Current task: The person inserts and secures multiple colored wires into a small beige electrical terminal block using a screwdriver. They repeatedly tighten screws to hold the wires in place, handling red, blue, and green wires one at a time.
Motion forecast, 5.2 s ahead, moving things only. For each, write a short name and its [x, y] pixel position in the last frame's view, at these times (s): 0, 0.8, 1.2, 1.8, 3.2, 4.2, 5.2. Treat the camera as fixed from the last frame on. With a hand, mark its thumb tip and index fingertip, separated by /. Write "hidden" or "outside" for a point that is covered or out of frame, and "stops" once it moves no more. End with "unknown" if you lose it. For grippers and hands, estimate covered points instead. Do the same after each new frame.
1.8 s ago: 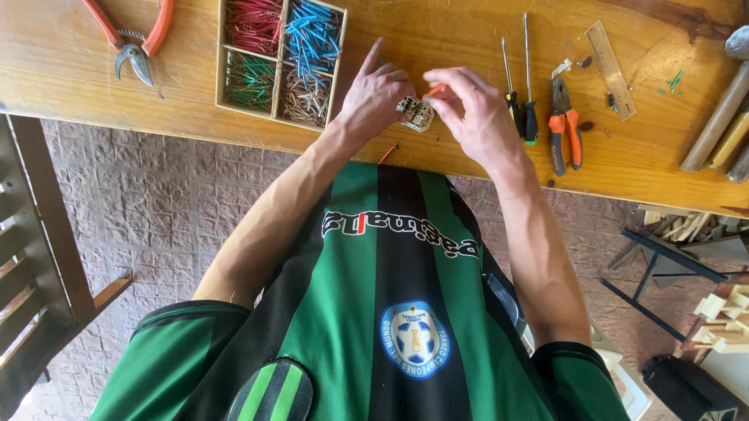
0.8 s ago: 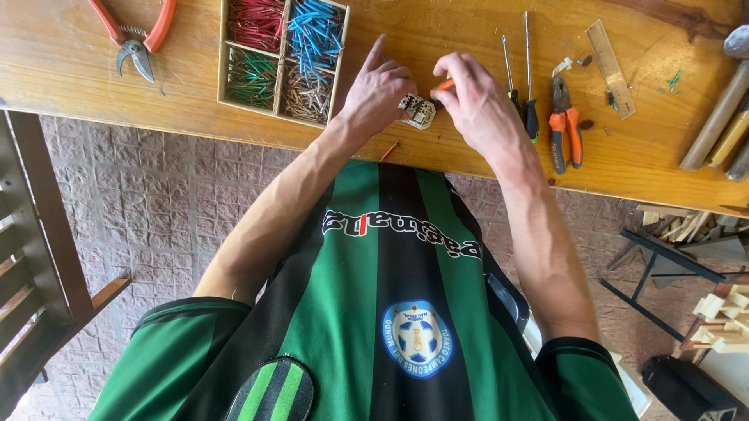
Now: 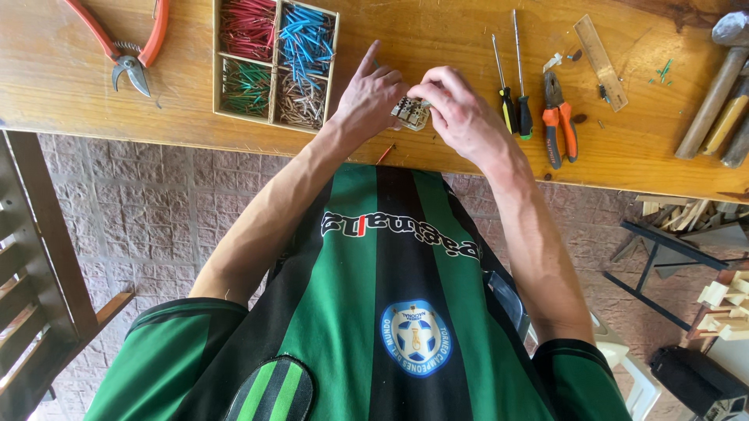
beige terminal block: [411, 112] [429, 107] [440, 119] [438, 125] [412, 94] [416, 104] [415, 100]
orange-handled tester screwdriver: hidden [523, 87] [532, 112] [482, 106] [467, 104] stops
short red wire: [386, 153] [386, 153] [386, 153] hidden [392, 156] [469, 122] [431, 137]
left hand: [400, 124]/[399, 95] [417, 120]/[429, 81] [426, 139]/[437, 88] [429, 146]/[431, 93] [406, 113]/[403, 76] [425, 125]/[424, 101] [417, 140]/[416, 135]
right hand: [433, 106]/[412, 94] [554, 103]/[560, 97] [564, 119]/[558, 113] [483, 119]/[494, 115] [388, 157]/[394, 150] [460, 136]/[462, 132] [418, 156]/[421, 149]

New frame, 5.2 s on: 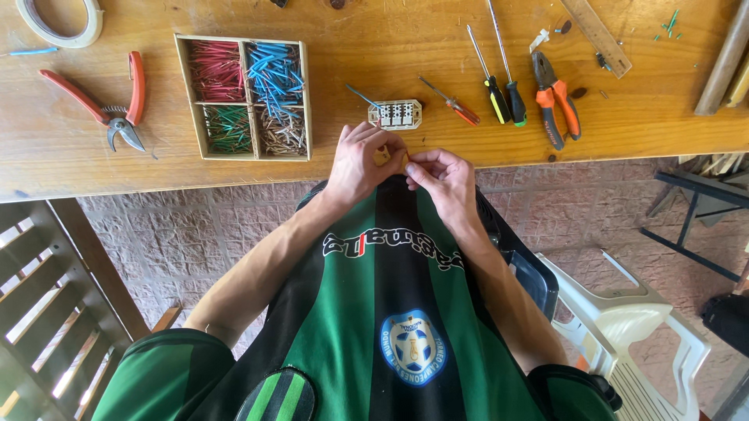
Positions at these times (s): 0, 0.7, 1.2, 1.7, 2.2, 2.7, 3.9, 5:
beige terminal block: [394, 115] [400, 115] [421, 112] [421, 118] [417, 124] [408, 126] [404, 123] [401, 123]
short red wire: [408, 161] [416, 128] [424, 137] [423, 140] [422, 141] [424, 143] [411, 133] [411, 131]
left hand: [403, 154]/[401, 149] [398, 128]/[396, 105] [414, 129]/[410, 110] [413, 129]/[413, 116] [410, 137]/[413, 124] [398, 141]/[402, 122] [398, 137]/[401, 114] [397, 141]/[397, 115]
right hand: [407, 168]/[410, 159] [413, 136]/[415, 128] [423, 148]/[425, 138] [422, 147]/[424, 139] [429, 136]/[425, 138] [436, 131]/[430, 138] [412, 134]/[410, 128] [446, 123]/[459, 103]

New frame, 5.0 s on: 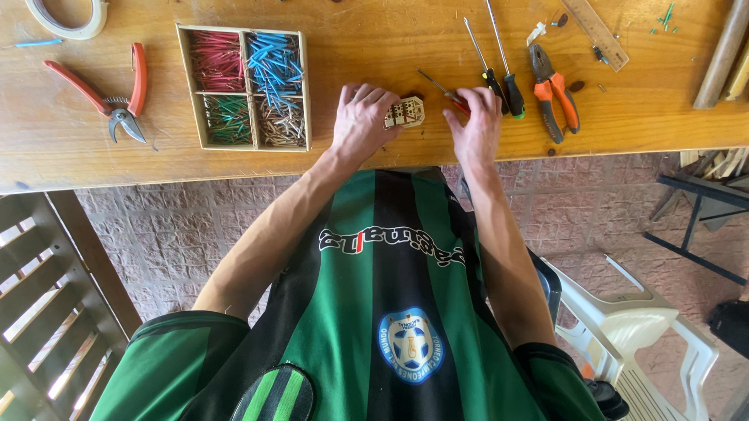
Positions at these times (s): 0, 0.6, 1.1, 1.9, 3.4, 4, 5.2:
orange-handled tester screwdriver: [449, 94] [455, 94] [419, 95] [410, 104] hidden [413, 104] [405, 104]
right hand: [445, 114]/[458, 93] [456, 95]/[464, 82] [412, 96]/[417, 90] [411, 110]/[397, 77] [399, 123]/[418, 109] [404, 117]/[429, 103] [405, 111]/[420, 107]

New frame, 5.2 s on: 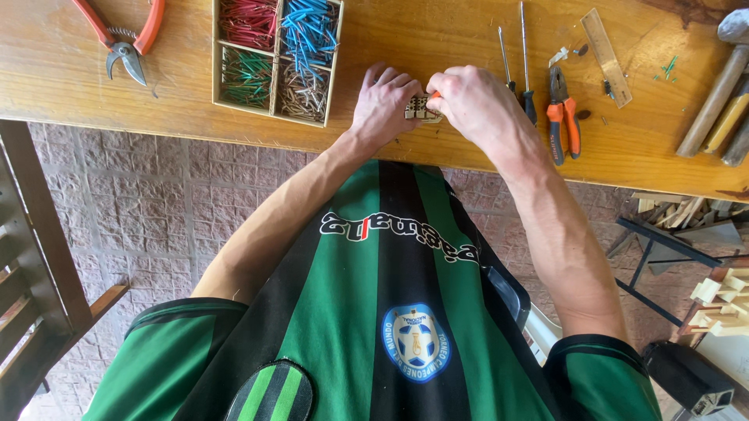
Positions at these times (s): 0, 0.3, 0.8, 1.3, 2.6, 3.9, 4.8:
orange-handled tester screwdriver: [434, 96] [446, 95] [449, 116] [447, 116] hidden [444, 108] [472, 122]
short red wire: hidden hidden [429, 117] [429, 117] hidden hidden [417, 126]
right hand: [430, 104]/[445, 103] [438, 106]/[446, 84] [448, 124]/[454, 110] [447, 124]/[452, 109] [457, 120]/[434, 124] [429, 108]/[456, 117] [467, 130]/[476, 124]

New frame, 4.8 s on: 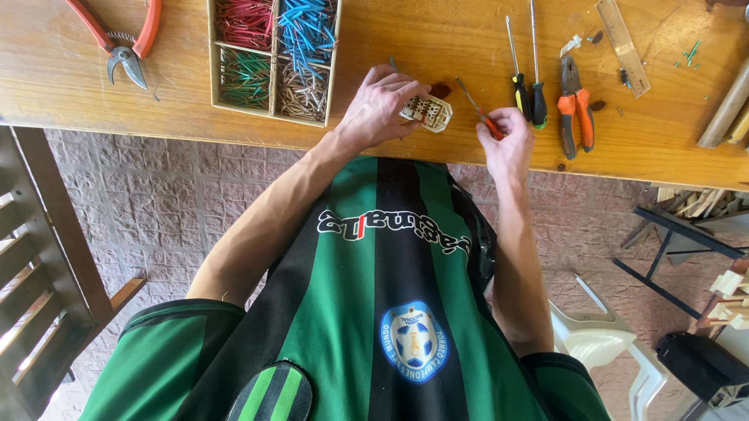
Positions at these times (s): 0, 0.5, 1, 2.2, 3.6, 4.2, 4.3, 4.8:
beige terminal block: [426, 111] [423, 107] [422, 105] [417, 103] [463, 152] [453, 162] [450, 162] [438, 148]
orange-handled tester screwdriver: [483, 116] [475, 106] [475, 106] [474, 111] [492, 118] [548, 96] [563, 117] [565, 161]
short red wire: [425, 122] [429, 115] [432, 114] [427, 110] [450, 160] [451, 177] [448, 177] [458, 171]
left hand: [422, 123]/[425, 93] [419, 118]/[421, 92] [418, 116]/[418, 90] [421, 122]/[418, 82] [445, 147]/[477, 118] [435, 169]/[465, 127] [430, 172]/[460, 128] [425, 163]/[450, 122]
right hand: [478, 125]/[487, 118] [455, 123]/[478, 93] [433, 118]/[437, 113] [473, 118]/[485, 105] [490, 127]/[495, 116] [549, 117]/[563, 79] [573, 127]/[610, 93] [575, 173]/[622, 128]

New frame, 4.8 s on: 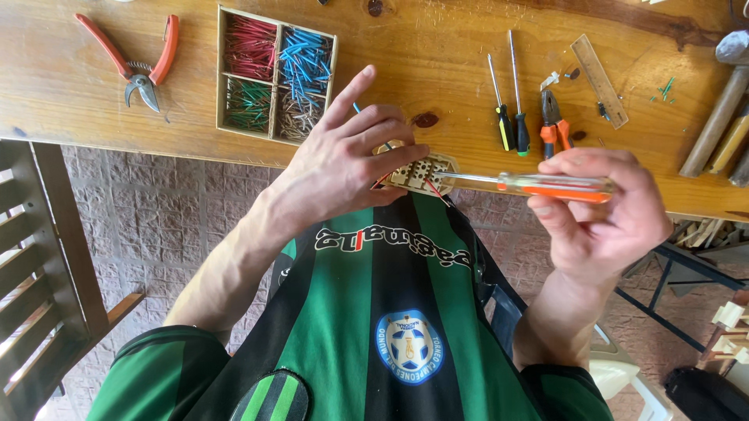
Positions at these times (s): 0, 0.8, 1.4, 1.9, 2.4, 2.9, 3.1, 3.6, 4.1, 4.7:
beige terminal block: [419, 171] [413, 166] [408, 155] [410, 150] [411, 145] [410, 147] [410, 149] [422, 155] [431, 146] [421, 143]
orange-handled tester screwdriver: [527, 185] [492, 190] [490, 190] [491, 182] [493, 178] [493, 175] [493, 181] [510, 124] [480, 141] [477, 142]
short red wire: [437, 192] [440, 183] [432, 173] [436, 168] [436, 163] [434, 165] [436, 167] [440, 173] [443, 156] [430, 151]
left hand: [408, 185]/[428, 148] [400, 178]/[421, 146] [393, 154]/[409, 137] [396, 157]/[412, 130] [391, 152]/[414, 122] [392, 154]/[412, 125] [393, 153]/[413, 130] [414, 165]/[426, 131] [422, 158]/[435, 129] [409, 157]/[419, 127]
right hand: [535, 195]/[575, 157] [511, 210]/[533, 194] [489, 206]/[529, 203] [499, 192]/[522, 183] [503, 202]/[523, 177] [497, 200]/[526, 175] [501, 206]/[510, 171] [524, 139]/[524, 125] [476, 151]/[488, 142] [472, 152]/[486, 144]

